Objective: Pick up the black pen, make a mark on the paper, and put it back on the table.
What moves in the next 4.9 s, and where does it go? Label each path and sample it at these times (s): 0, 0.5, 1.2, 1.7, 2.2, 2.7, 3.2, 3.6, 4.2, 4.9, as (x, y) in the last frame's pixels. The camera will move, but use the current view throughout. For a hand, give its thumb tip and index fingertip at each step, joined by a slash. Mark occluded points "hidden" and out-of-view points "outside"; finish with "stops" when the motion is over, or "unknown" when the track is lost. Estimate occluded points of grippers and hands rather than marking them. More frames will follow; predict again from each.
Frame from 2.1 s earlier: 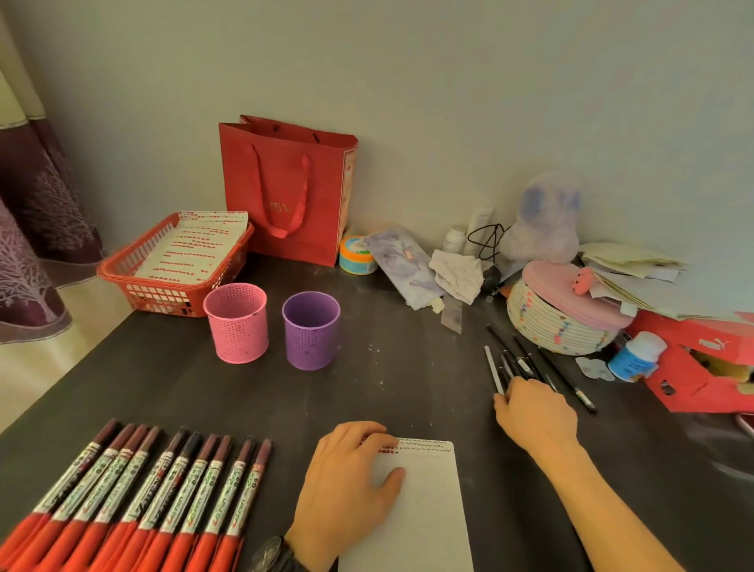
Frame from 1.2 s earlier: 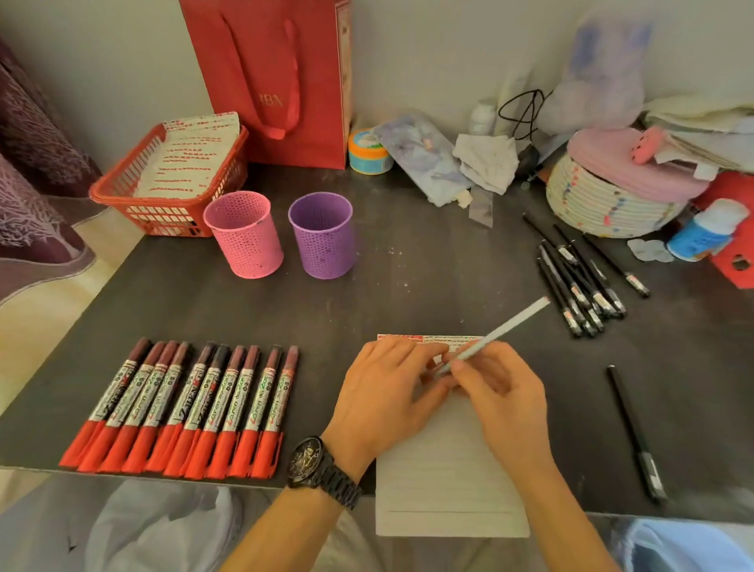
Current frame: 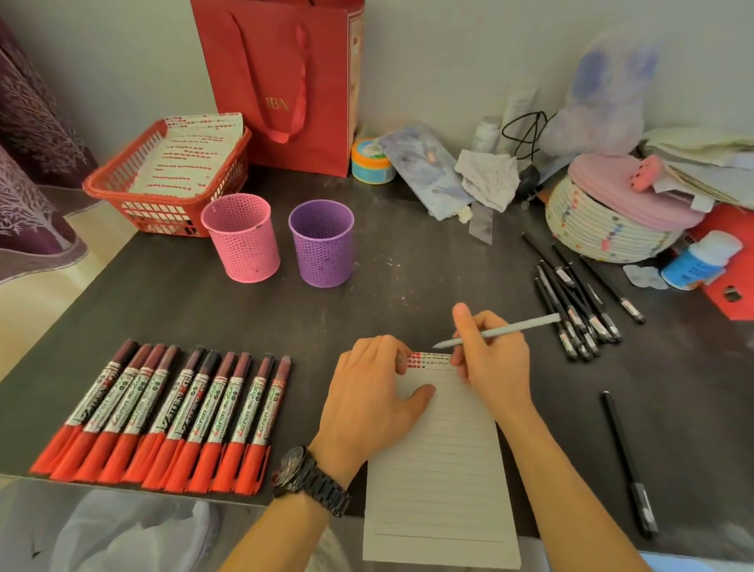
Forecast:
grey pen with red cap: (498, 331) (489, 339) (489, 338) (503, 336) (550, 383) (529, 381) (499, 382) (486, 377) (470, 366) outside
left hand: (431, 387)/(401, 374) (430, 381)/(400, 369) (430, 382)/(402, 370) (431, 384)/(404, 371) (411, 354)/(417, 360) (424, 373)/(426, 349) (428, 374)/(429, 357) (434, 383)/(436, 360) (422, 368)/(427, 349) (492, 399)/(498, 361)
right hand: (461, 304)/(459, 341) (441, 331)/(453, 355) (444, 333)/(455, 355) (452, 318)/(465, 350) (528, 364)/(500, 357) (508, 371)/(499, 365) (492, 379)/(484, 370) (471, 373)/(463, 367) (508, 359)/(491, 362) outside

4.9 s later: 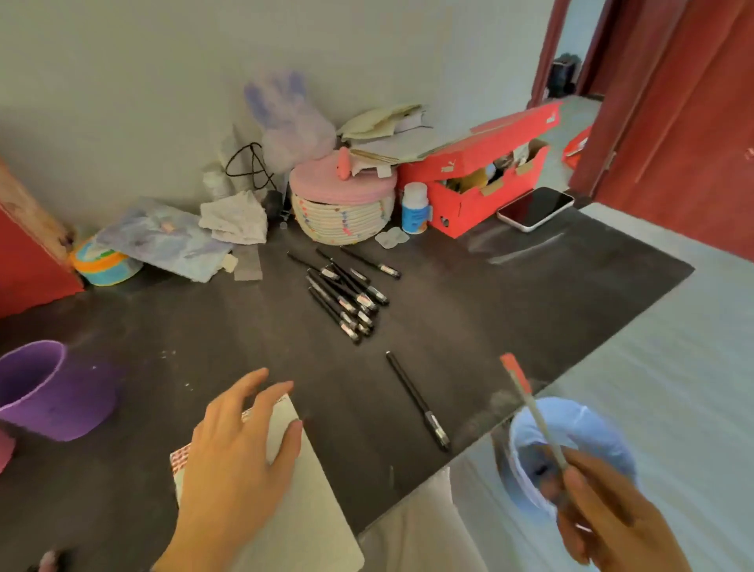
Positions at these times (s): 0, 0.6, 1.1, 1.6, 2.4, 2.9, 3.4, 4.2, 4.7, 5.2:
grey pen with red cap: (541, 422) (558, 489) (553, 466) hidden hidden hidden hidden hidden hidden hidden
black pen: hidden hidden hidden hidden (331, 314) (331, 314) (320, 309) (279, 461) (292, 371) (277, 375)
left hand: (291, 430)/(282, 392) (562, 363)/(558, 320) (554, 357)/(553, 320) (550, 353)/(551, 321) (293, 411)/(294, 376) (192, 514)/(185, 475) (174, 520)/(181, 469) (250, 516)/(228, 565) (224, 447)/(203, 440) (234, 451)/(192, 463)
right hand: (557, 466)/(542, 461) (552, 512)/(544, 512) (554, 476)/(547, 475) (538, 492)/(535, 476) (523, 380)/(512, 367) (336, 326)/(338, 312) (326, 326)/(343, 330) (244, 489)/(244, 498) (251, 366)/(250, 387) (227, 384)/(254, 404)

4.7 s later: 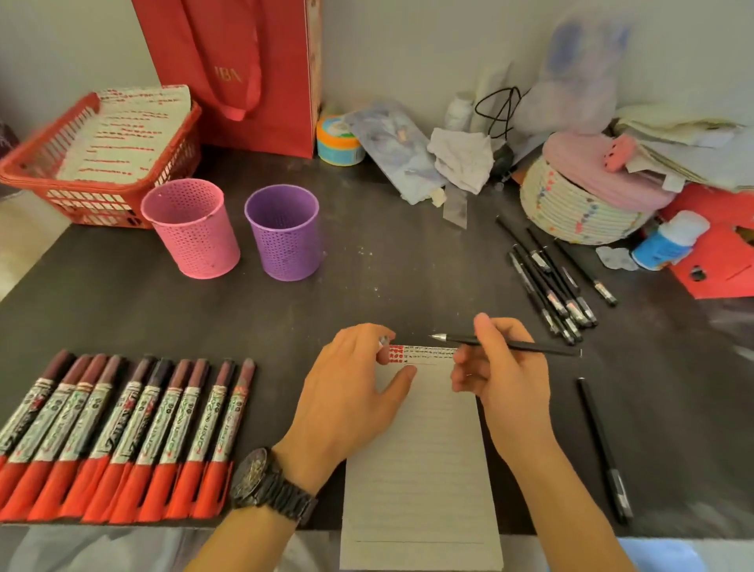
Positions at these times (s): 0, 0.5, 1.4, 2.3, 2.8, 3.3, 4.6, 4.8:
black pen: (509, 344) (479, 336) (471, 339) (474, 339) (491, 334) (520, 365) (490, 375) (486, 374)
lined sheet of paper: (418, 451) (418, 451) (418, 451) (418, 451) (418, 451) (416, 466) (405, 459) (405, 459)
left hand: (411, 370)/(392, 352) (407, 377)/(379, 367) (410, 373)/(381, 362) (407, 372)/(381, 365) (406, 373)/(381, 365) (384, 358)/(386, 368) (399, 362)/(394, 347) (400, 362)/(397, 349)
right hand: (476, 316)/(468, 336) (431, 315)/(448, 349) (431, 325)/(442, 351) (434, 326)/(444, 350) (452, 303)/(456, 338) (502, 343)/(494, 343) (500, 356)/(484, 376) (498, 355)/(481, 376)

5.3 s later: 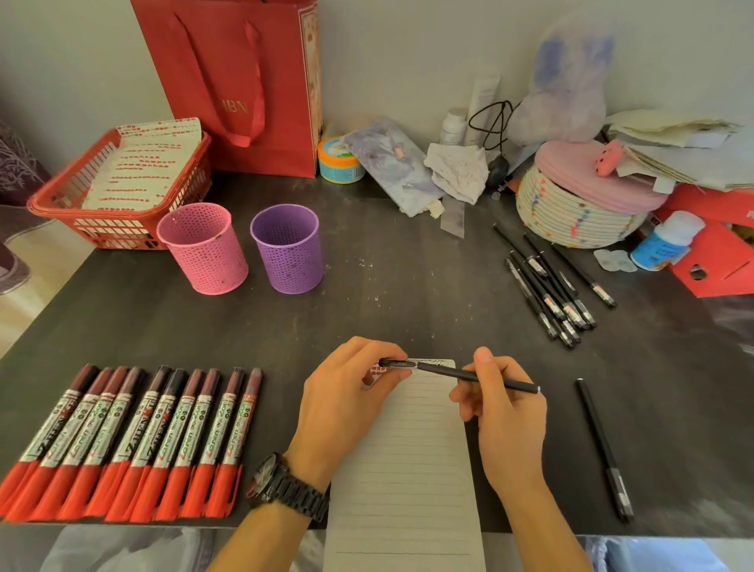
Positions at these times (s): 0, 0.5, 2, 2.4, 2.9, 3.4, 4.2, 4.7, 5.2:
black pen: (467, 375) (461, 378) (723, 411) (644, 452) (626, 447) (621, 448) (613, 445) stops
black pen: hidden hidden hidden hidden hidden hidden hidden (536, 276) (504, 359)
left hand: (405, 371)/(402, 358) (413, 383)/(412, 362) (404, 377)/(401, 371) (405, 377)/(401, 373) (406, 378)/(401, 373) (406, 376)/(401, 374) (409, 377)/(401, 359) (413, 385)/(407, 352) (410, 376)/(410, 360)
right hand: (485, 352)/(464, 376) (473, 354)/(460, 376) (685, 409)/(674, 408) (617, 439)/(637, 427) (613, 429)/(625, 428) (606, 429)/(616, 429) (572, 339)/(580, 337) (537, 291)/(549, 292) (486, 375)/(473, 376)

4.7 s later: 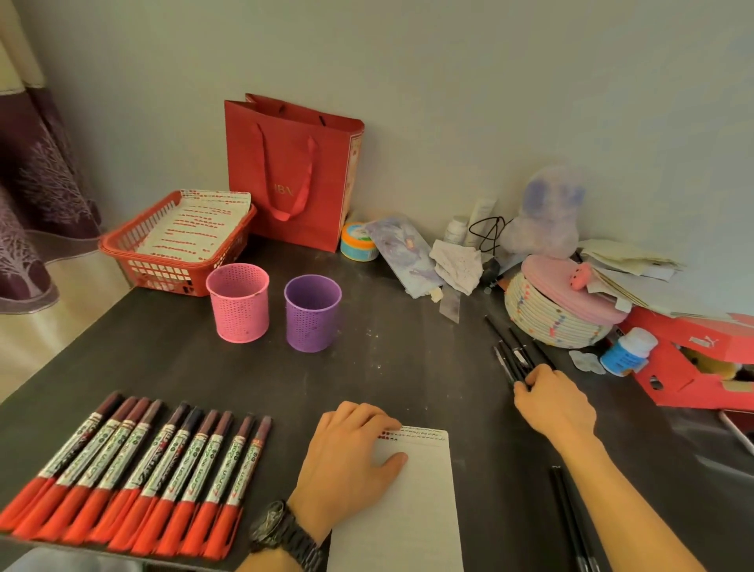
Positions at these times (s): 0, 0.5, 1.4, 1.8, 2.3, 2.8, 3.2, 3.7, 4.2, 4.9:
black pen: (518, 366) (488, 435) (495, 469) (458, 414) (456, 423) (455, 422) (456, 421) (456, 422) (457, 422) (493, 440)
left hand: (407, 449)/(402, 419) (407, 440)/(406, 426) (446, 486)/(395, 501) (400, 459)/(380, 437) (399, 453)/(377, 434) (399, 455)/(374, 437) (396, 453)/(373, 436) (396, 452)/(377, 435) (396, 451)/(376, 436) (384, 424)/(390, 418)
right hand: (519, 379)/(529, 381) (471, 449)/(460, 448) (481, 449)/(454, 466) (425, 388)/(428, 413) (425, 413)/(434, 431) (421, 414)/(429, 428) (421, 415)/(429, 427) (424, 415)/(431, 425) (425, 417)/(432, 426) (458, 426)/(453, 424)

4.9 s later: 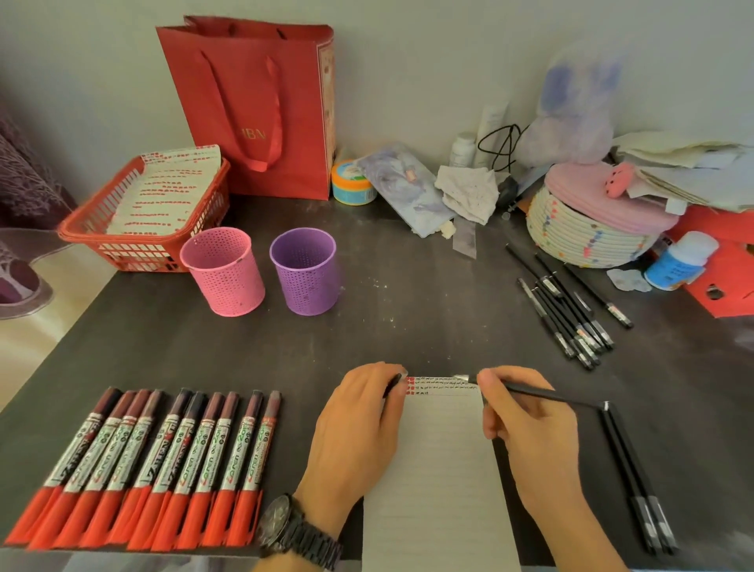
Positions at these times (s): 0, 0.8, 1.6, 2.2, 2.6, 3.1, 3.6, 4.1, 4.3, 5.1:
black pen: (530, 390) (515, 400) (487, 407) (596, 411) (694, 458) (661, 478) (654, 476) (651, 476) (655, 477) hidden
left hand: (402, 385)/(408, 376) (417, 405)/(421, 389) (430, 419)/(429, 408) (415, 410)/(410, 380) (414, 405)/(408, 380) (413, 406)/(406, 380) (411, 406)/(404, 381) (412, 406)/(404, 380) (414, 410)/(407, 381) (416, 408)/(411, 374)
right hand: (487, 379)/(481, 377) (499, 397)/(490, 392) (458, 411)/(452, 400) (556, 413)/(545, 414) (686, 480)/(690, 453) (649, 482)/(663, 479) (647, 475)/(655, 476) (635, 466)/(653, 471) (622, 425)/(636, 435) (543, 321)/(560, 313)

